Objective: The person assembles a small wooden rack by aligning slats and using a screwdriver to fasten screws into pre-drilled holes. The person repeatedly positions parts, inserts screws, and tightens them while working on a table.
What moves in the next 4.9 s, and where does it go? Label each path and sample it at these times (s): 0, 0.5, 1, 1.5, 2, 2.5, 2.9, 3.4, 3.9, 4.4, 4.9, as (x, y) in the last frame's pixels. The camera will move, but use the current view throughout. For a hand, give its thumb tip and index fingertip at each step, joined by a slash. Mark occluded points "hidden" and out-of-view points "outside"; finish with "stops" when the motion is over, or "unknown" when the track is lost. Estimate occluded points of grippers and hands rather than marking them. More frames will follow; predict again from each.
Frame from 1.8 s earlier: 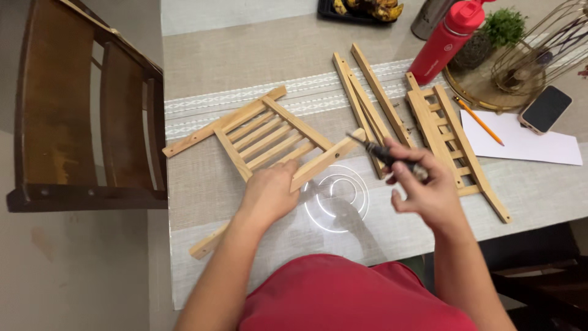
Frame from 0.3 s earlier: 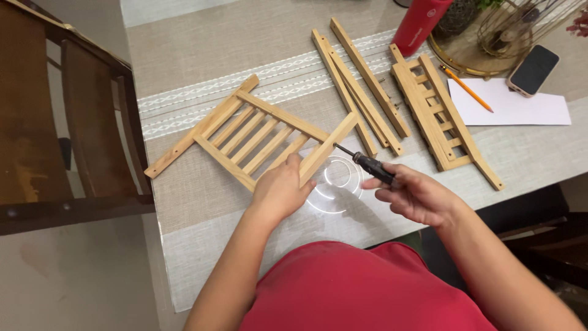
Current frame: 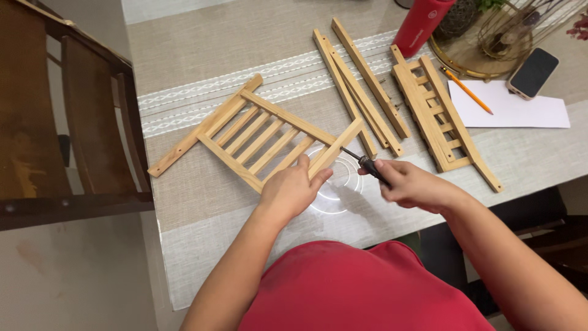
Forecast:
wooden slatted rack frame with two side rails: (261, 147) (259, 147) (255, 121) (232, 126) (256, 140) (267, 137) (263, 139) (267, 130) (270, 131) (275, 126) (268, 128)
black-handled screwdriver: (369, 166) (367, 162) (374, 112) (349, 21) (332, 13) (340, 7) (353, 4) outside (330, 3) outside outside
left hand: (330, 171)/(304, 168) (328, 168)/(303, 164) (303, 147)/(289, 125) (263, 123)/(273, 92) (276, 131)/(291, 100) (337, 97)/(309, 83) (331, 102)/(319, 83) (333, 47)/(350, 15) (338, 37)/(348, 36) (346, 34)/(351, 15) (338, 31)/(356, 21)
right hand: (376, 168)/(360, 177) (376, 167)/(371, 164) (378, 114)/(398, 104) outside outside outside outside outside outside outside outside

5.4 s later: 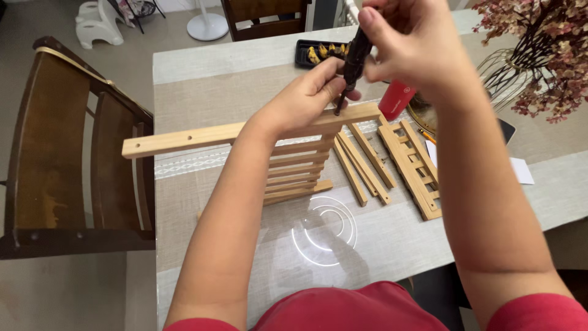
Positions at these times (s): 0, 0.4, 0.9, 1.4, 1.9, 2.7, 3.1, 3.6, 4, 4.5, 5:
wooden slatted rack frame with two side rails: (291, 160) (292, 157) (291, 153) (287, 175) (293, 214) (216, 111) (241, 162) (253, 165) (255, 158) (248, 160) (245, 158)
black-handled screwdriver: (356, 59) (347, 55) (338, 53) (333, 70) (330, 108) (381, 110) (381, 153) (376, 169) (340, 199) (327, 209) (327, 209)
left hand: (345, 81)/(354, 79) (342, 88)/(345, 77) (338, 81)/(336, 78) (333, 97)/(338, 98) (338, 125)/(331, 130) (291, 89)/(282, 71) (308, 147)/(303, 134) (328, 164)/(309, 157) (312, 184)/(303, 166) (303, 203)/(296, 181) (304, 199)/(297, 186)
right hand: (353, 19)/(358, 19) (354, 20)/(350, 8) (339, 27)/(342, 4) (334, 39)/(333, 29) (336, 91)/(333, 83) (415, 100)/(402, 102) (415, 150)/(391, 155) (397, 178)/(402, 175) (344, 208)/(346, 194) (323, 216)/(328, 205) (322, 216)/(328, 205)

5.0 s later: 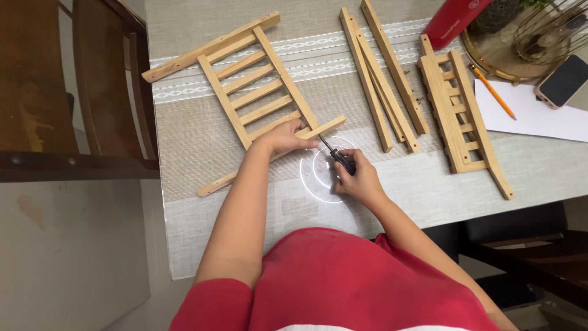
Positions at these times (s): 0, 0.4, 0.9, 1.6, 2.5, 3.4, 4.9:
left hand: (318, 147)/(311, 130) (317, 145)/(309, 127) (320, 143)/(306, 127) (316, 144)/(307, 126) (319, 142)/(307, 126) (320, 142)/(307, 125) (331, 139)/(315, 121)
right hand: (336, 167)/(344, 154) (335, 163)/(341, 153) (334, 155)/(339, 158) (330, 160)/(343, 154) (329, 151)/(334, 151) (325, 155)/(327, 154) (341, 151)/(338, 153)

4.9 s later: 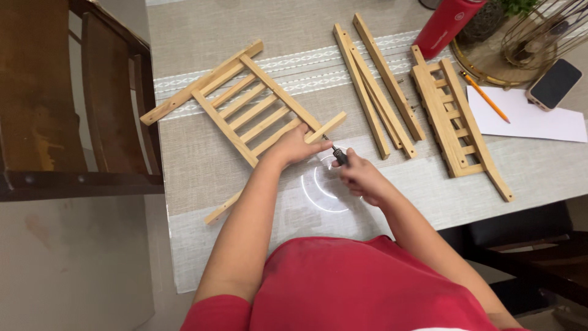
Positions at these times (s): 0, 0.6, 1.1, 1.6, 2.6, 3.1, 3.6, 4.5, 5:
black-handled screwdriver: (341, 158) (343, 159) (340, 160) (338, 163) (336, 164) (340, 162) (339, 163) (333, 168) (335, 166)
left hand: (329, 148)/(313, 131) (328, 149)/(311, 132) (324, 155)/(309, 136) (319, 154)/(306, 137) stops
right hand: (340, 159)/(337, 161) (337, 163)/(342, 157) (335, 163)/(339, 160) (331, 167)/(334, 157) (329, 169)/(330, 167) (335, 165)/(336, 162) (333, 166)/(334, 162) (332, 173)/(327, 164) (329, 170)/(330, 156)

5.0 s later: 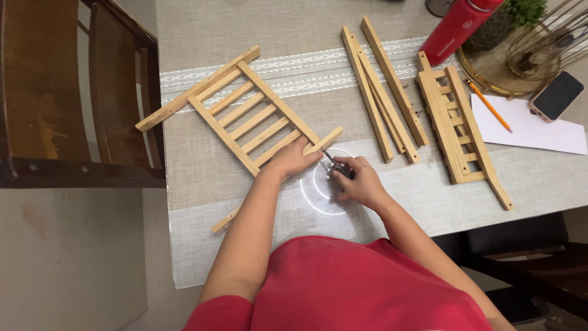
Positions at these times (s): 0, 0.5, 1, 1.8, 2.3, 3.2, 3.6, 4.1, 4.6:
right hand: (335, 173)/(337, 158) (334, 171)/(331, 161) (335, 174)/(330, 166) (334, 173)/(338, 160) (332, 171)/(335, 163) (337, 181)/(329, 165) (332, 174)/(333, 174) (333, 170)/(333, 167) (335, 166)/(330, 165)

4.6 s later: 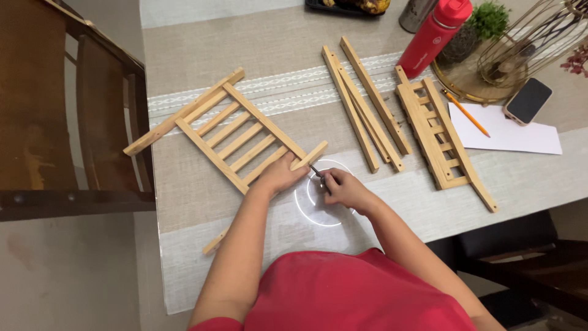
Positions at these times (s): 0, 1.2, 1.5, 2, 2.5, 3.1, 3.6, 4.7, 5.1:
black-handled screwdriver: (324, 181) (325, 180) (325, 182) (328, 186) (327, 184) (335, 183) (329, 181) (362, 187) (362, 187)
right hand: (322, 178)/(317, 178) (320, 183)/(319, 176) (321, 183)/(318, 175) (321, 186)/(315, 178) (316, 179)/(315, 175) (323, 173)/(324, 172) (323, 184)/(323, 168) (308, 170)/(318, 171) (306, 171)/(317, 170)

